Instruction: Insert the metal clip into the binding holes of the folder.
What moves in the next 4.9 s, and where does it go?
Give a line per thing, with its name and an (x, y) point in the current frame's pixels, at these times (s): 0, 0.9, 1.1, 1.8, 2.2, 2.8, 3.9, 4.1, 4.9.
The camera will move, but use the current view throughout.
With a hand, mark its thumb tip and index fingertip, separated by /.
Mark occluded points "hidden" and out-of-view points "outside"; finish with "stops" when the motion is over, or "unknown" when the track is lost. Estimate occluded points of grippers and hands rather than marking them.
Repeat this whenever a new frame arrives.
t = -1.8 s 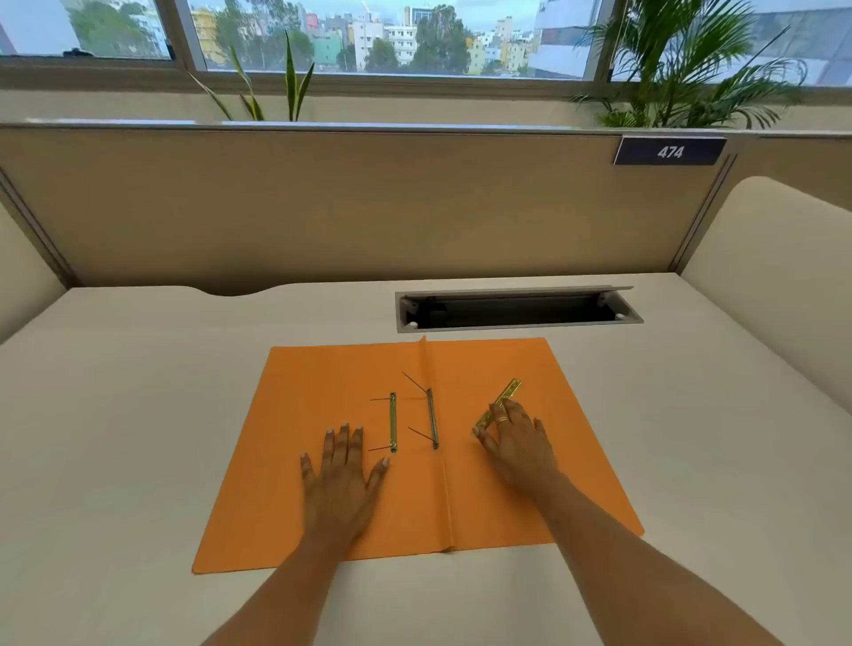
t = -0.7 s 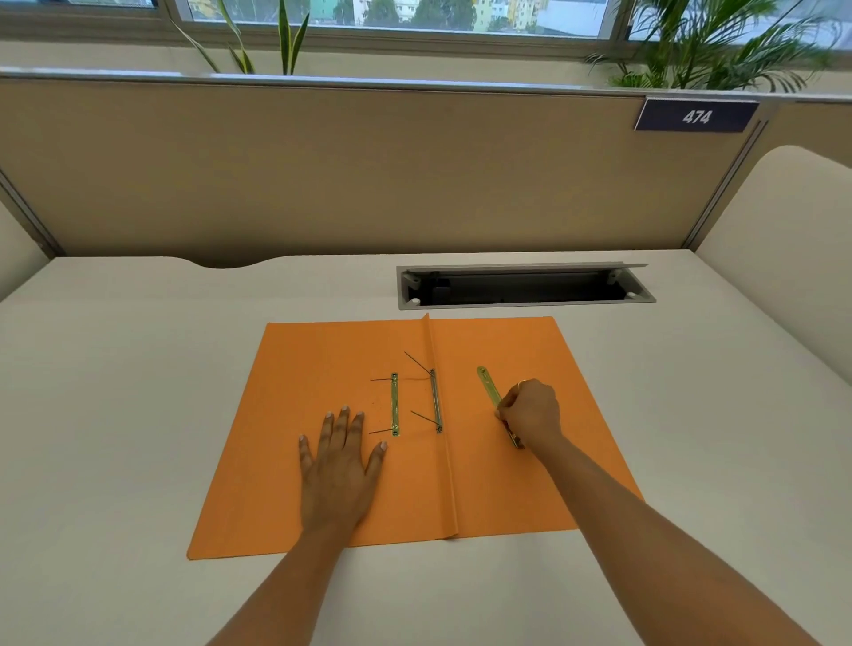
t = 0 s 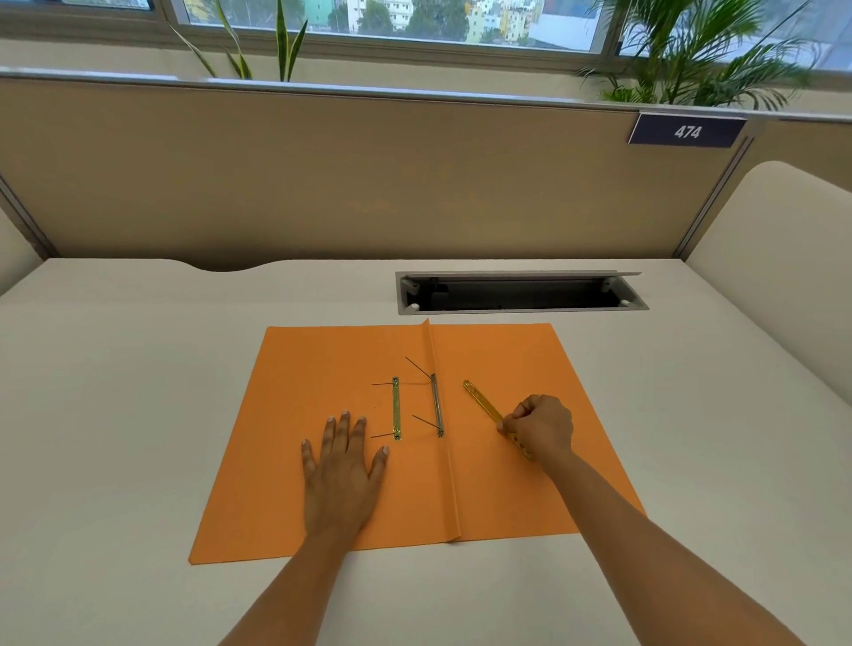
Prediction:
gold metal clip bar: (499, 420) (397, 383) (393, 385) (405, 392) (406, 392) (407, 393) (409, 392) (409, 393) (433, 399)
left hand: (382, 442)/(358, 409) (407, 375)/(404, 374) (394, 369)/(397, 374) (410, 376)/(413, 379) (410, 378)/(412, 384) (410, 376)/(415, 384) (411, 377)/(416, 385) (413, 379)/(418, 387) (407, 387)/(418, 397)
right hand: (500, 429)/(510, 419) (408, 385)/(418, 390) (420, 384)/(420, 366) (430, 400)/(415, 361) (428, 396)/(421, 392) (419, 417)/(415, 414) (414, 415)/(410, 408) (415, 416)/(411, 409) (436, 427)/(437, 441)

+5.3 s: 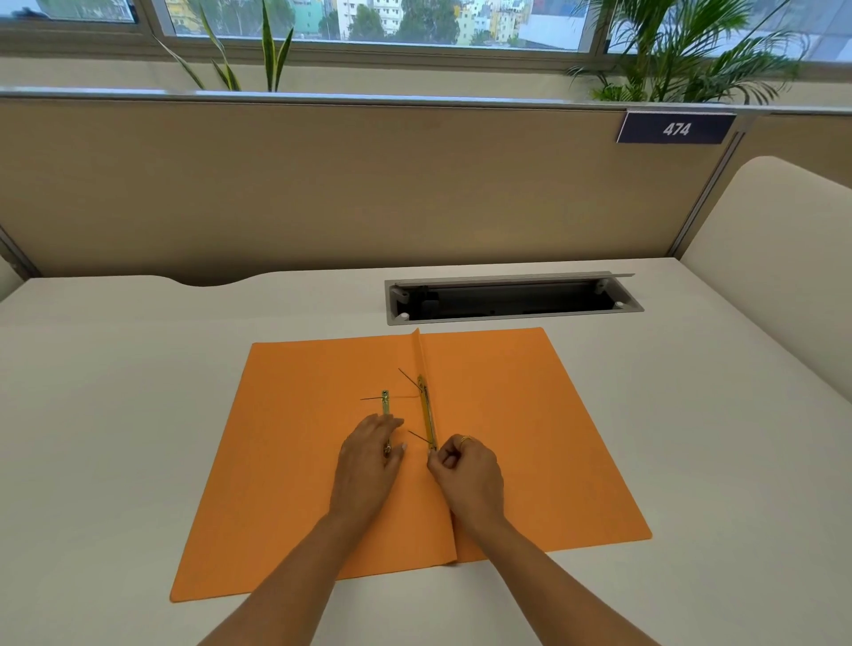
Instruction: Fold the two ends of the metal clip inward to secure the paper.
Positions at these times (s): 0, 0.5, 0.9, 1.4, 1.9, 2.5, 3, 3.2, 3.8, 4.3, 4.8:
gold metal clip bar: (427, 417) (428, 422) (436, 443) stops
left hand: (400, 439)/(401, 416) (405, 456)/(402, 425) (411, 478)/(407, 441) (451, 509)/(422, 438) (470, 525)/(439, 437) (473, 525)/(439, 435) (470, 521)/(439, 438) (461, 509)/(440, 437) (467, 518)/(439, 437) (473, 530)/(438, 437) (474, 529)/(437, 437)
right hand: (432, 451)/(440, 461) (433, 453)/(431, 424) (437, 474)/(441, 452) (444, 481)/(448, 463) (441, 485)/(441, 454) (454, 480)/(447, 476) (449, 487)/(446, 483) (445, 484)/(443, 477) (460, 508)/(453, 503) (451, 480)/(450, 478) (429, 407)/(429, 399)

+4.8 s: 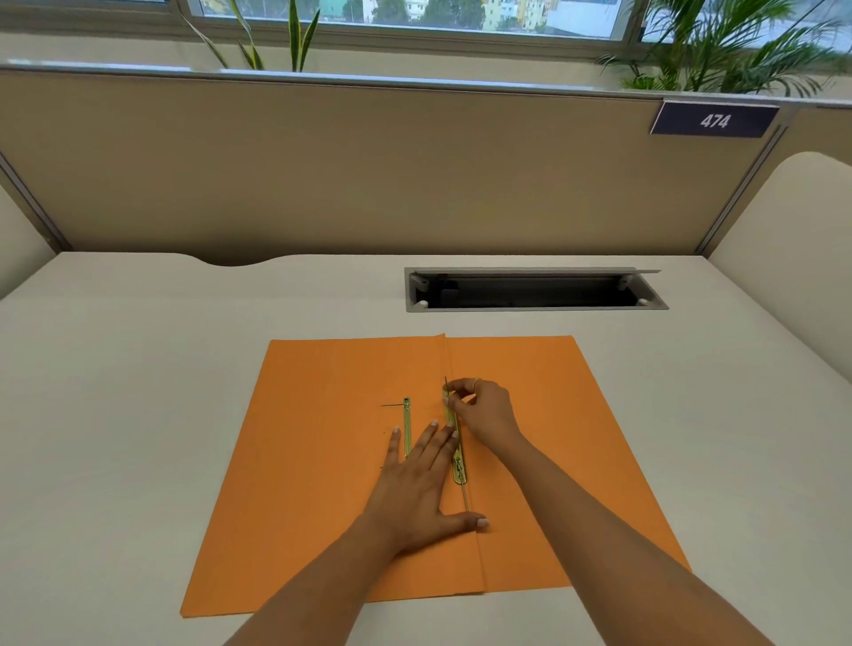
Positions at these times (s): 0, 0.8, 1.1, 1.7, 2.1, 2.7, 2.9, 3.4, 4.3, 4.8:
left hand: (488, 516)/(453, 424) (488, 516)/(454, 424) (487, 516)/(454, 424) (488, 516)/(455, 424) (488, 516)/(455, 424) (488, 515)/(455, 425) (488, 517)/(457, 425) (487, 514)/(456, 425) (485, 512)/(453, 425) (426, 500)/(387, 434)
right hand: (446, 395)/(446, 387) (457, 385)/(459, 386) (454, 379)/(453, 379) (448, 376)/(444, 377) (446, 377)/(441, 377) (454, 383)/(457, 385) (452, 384)/(457, 385) (444, 382)/(442, 381) (476, 404)/(467, 400) (502, 478)/(499, 455)

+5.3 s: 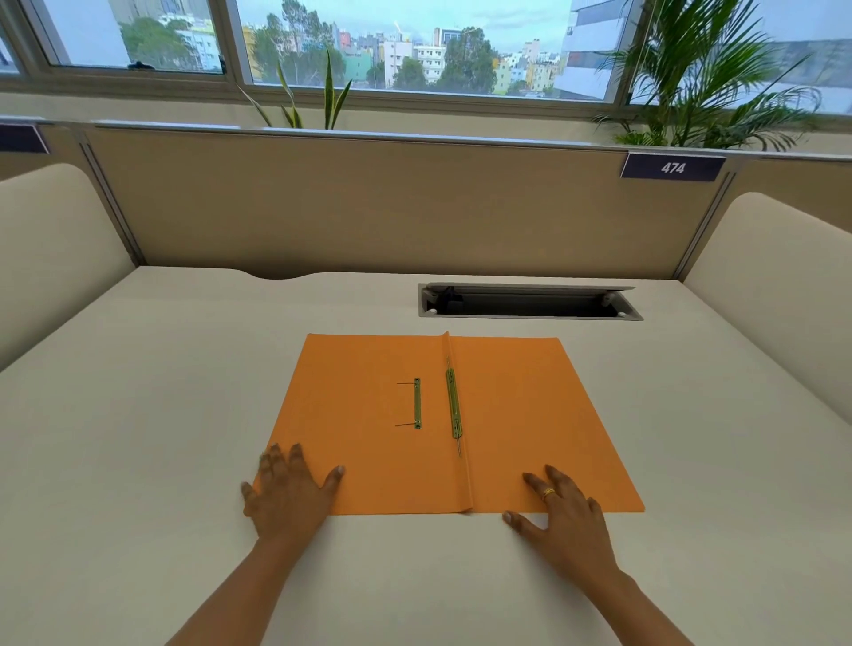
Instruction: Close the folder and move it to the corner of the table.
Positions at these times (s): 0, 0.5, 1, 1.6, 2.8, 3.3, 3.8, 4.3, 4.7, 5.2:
orange paper folder: (446, 420) (446, 420) (446, 420) (492, 414) (529, 419) (527, 426) (525, 424) (522, 401) (504, 404) (367, 368)
left hand: (338, 462)/(290, 440) (282, 440)/(274, 477) (272, 375)/(276, 392) (431, 314)/(473, 320) (489, 495)/(479, 454) (479, 413)/(452, 383) (461, 385)/(455, 390) (454, 366)/(453, 358) (435, 369)/(425, 362) (298, 380)/(271, 359)
right hand: (505, 507)/(526, 467) (504, 509)/(526, 469) (506, 510)/(524, 469) (480, 344)/(493, 291) (620, 473)/(636, 456) (580, 427)/(602, 414) (566, 418)/(602, 402) (579, 404)/(599, 409) (572, 417)/(573, 411) (421, 379)/(428, 370)

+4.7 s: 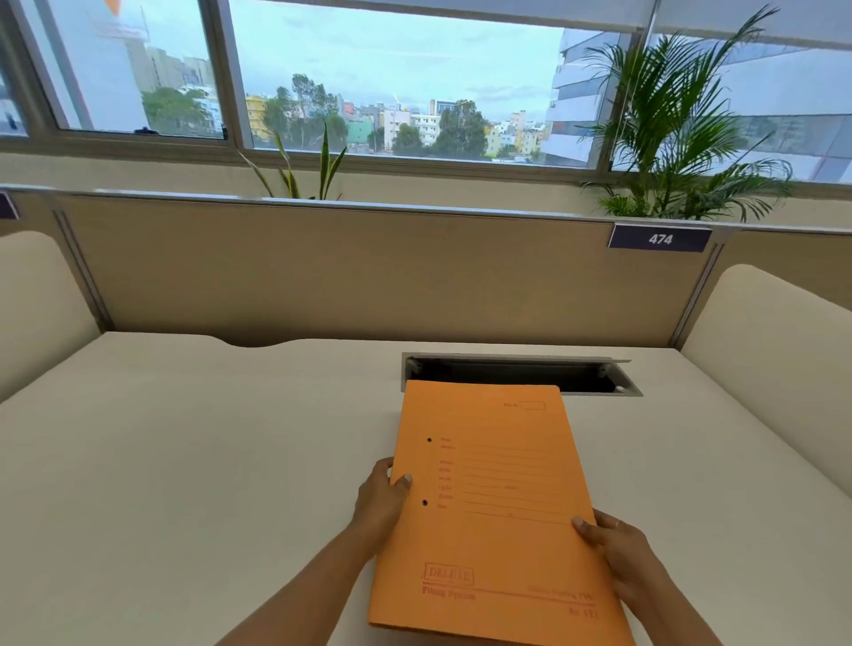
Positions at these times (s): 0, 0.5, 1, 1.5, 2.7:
orange paper folder: (491, 499) (325, 464) (104, 437) (28, 444) (60, 386)
left hand: (409, 468)/(399, 455) (247, 486)/(219, 457) (76, 484)/(60, 463) (5, 493)/outside (26, 454)/(7, 432)
right hand: (568, 527)/(570, 516) (392, 481)/(403, 466) (169, 452)/(184, 441) (96, 451)/(102, 451) (60, 453)/(74, 431)

